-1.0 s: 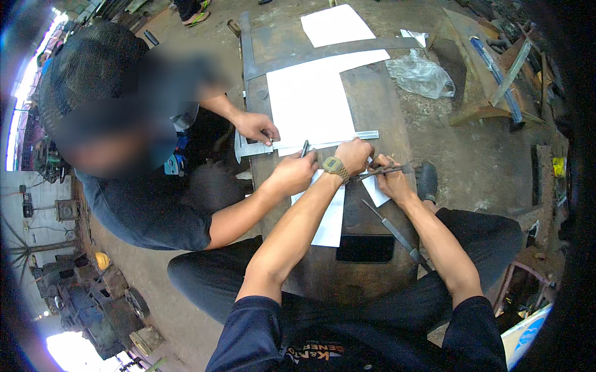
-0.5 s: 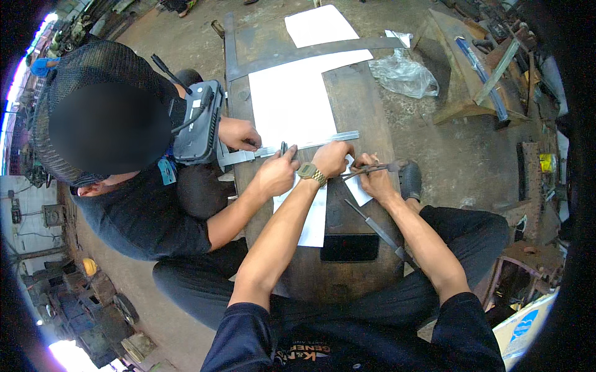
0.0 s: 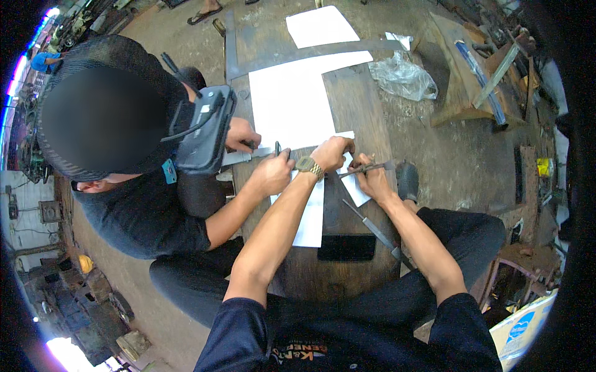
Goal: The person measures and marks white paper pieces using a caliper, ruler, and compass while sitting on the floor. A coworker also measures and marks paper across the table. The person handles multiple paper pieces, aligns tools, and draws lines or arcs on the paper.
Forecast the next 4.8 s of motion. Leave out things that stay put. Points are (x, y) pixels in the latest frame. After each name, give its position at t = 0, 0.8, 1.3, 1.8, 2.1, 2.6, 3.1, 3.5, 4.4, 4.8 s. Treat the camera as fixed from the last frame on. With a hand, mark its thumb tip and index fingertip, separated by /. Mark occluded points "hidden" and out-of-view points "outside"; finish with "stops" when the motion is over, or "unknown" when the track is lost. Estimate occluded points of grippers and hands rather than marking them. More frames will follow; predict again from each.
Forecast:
dark metal drawing compass: (367, 168) (368, 164) (371, 173) (371, 181) (371, 180) (365, 154) (369, 149) (369, 150) (372, 154) (378, 157)
left hand: (340, 157)/(350, 151) (344, 155)/(346, 150) (282, 112)/(276, 94) (268, 89)/(266, 73) (279, 89)/(279, 71) (319, 179)/(321, 173) (349, 196)/(350, 178) (338, 187)/(340, 176) (332, 181)/(336, 169) (288, 137)/(282, 129)

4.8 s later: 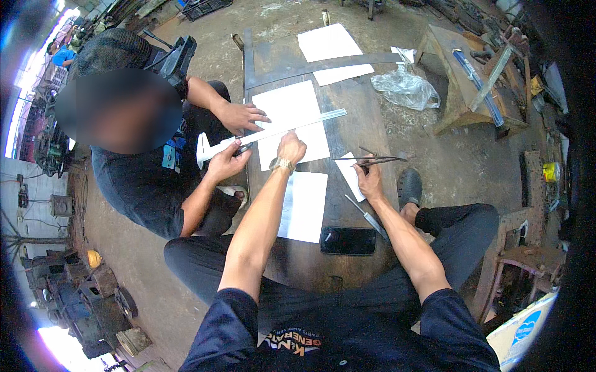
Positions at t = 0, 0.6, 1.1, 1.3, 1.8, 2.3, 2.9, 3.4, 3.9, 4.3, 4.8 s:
dark metal drawing compass: (379, 159) (388, 162) (383, 163) (386, 162) (383, 160) (385, 159) (381, 162) (381, 155) (371, 154) (369, 135) hidden
left hand: (299, 142)/(294, 135) (292, 112)/(276, 100) (285, 112)/(270, 100) (279, 117)/(262, 106) (276, 147)/(266, 142) (322, 143)/(307, 123) (303, 152)/(295, 138) (323, 183)/(326, 170) (325, 201)/(329, 189) (317, 215)/(322, 199) (249, 303)/(252, 292)
right hand: (354, 165)/(359, 162) (359, 168)/(365, 165) (359, 169)/(364, 167) (359, 168)/(364, 167) (357, 166)/(362, 165) (356, 167)/(361, 166) (358, 170)/(362, 169) (359, 164)/(363, 162) (357, 164)/(362, 158) (355, 156)/(359, 145) (344, 172)/(344, 172)

